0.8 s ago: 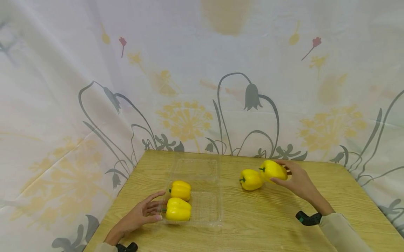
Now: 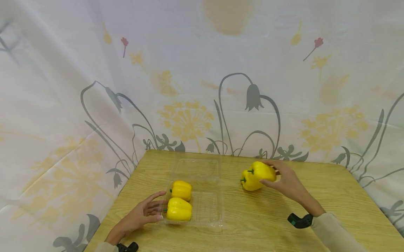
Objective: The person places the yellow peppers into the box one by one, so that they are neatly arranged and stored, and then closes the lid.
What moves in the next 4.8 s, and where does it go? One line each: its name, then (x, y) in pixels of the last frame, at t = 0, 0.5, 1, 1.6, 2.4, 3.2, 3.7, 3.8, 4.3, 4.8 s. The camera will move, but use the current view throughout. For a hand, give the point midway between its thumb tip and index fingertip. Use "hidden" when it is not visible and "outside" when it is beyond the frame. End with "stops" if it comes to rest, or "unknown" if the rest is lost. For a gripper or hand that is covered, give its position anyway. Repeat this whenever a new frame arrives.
yellow bell pepper: (263, 172) (256, 172) (248, 174) (240, 176) (228, 181) (215, 185) (208, 187) (208, 188) (206, 190) (205, 190)
right hand: (262, 170) (254, 171) (247, 173) (239, 175) (227, 180) (214, 184) (207, 186) (206, 187) (204, 188) (203, 189)

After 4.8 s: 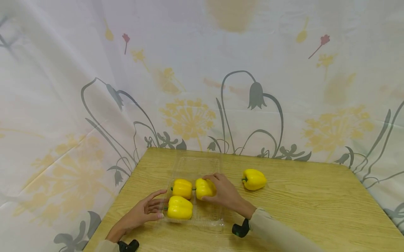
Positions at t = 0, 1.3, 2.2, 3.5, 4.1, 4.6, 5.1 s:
right hand: (204, 188) (205, 190) (204, 190) (239, 174) (253, 173) (257, 175) (257, 176)

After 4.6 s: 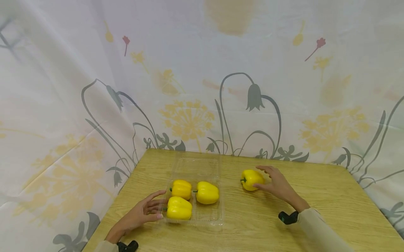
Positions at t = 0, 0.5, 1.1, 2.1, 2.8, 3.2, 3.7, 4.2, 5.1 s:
yellow bell pepper: (252, 180) (252, 180) (250, 179) (249, 179) (248, 178) (246, 179) (241, 181) (235, 185) (224, 191)
right hand: (255, 175) (256, 176) (251, 177) (249, 176) (247, 175) (244, 176) (240, 178) (234, 182) (223, 188)

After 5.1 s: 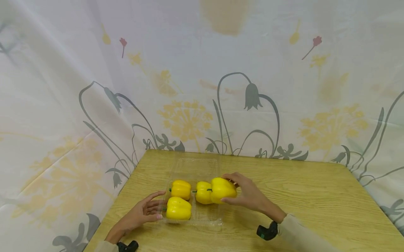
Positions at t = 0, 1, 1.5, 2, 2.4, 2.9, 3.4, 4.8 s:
yellow bell pepper: (223, 190) (212, 199) (206, 204) (205, 207) stops
right hand: (222, 188) (211, 194) (204, 200) (203, 202) (203, 204) stops

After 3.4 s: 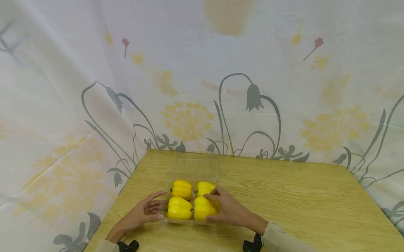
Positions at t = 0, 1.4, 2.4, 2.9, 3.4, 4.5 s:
right hand: (204, 206) (205, 206) (210, 195) (213, 190) (218, 184) (222, 174)

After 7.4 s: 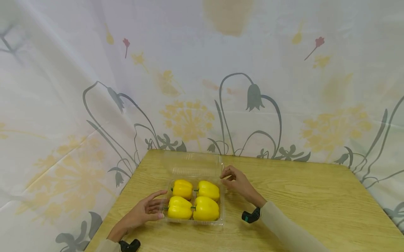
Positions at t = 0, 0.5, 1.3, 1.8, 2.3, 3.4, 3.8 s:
clear plastic box with hinged lid: (195, 192) (195, 196) (194, 198) stops
right hand: (223, 178) (226, 175) (225, 183) (225, 187) (224, 188) (225, 198) (224, 200)

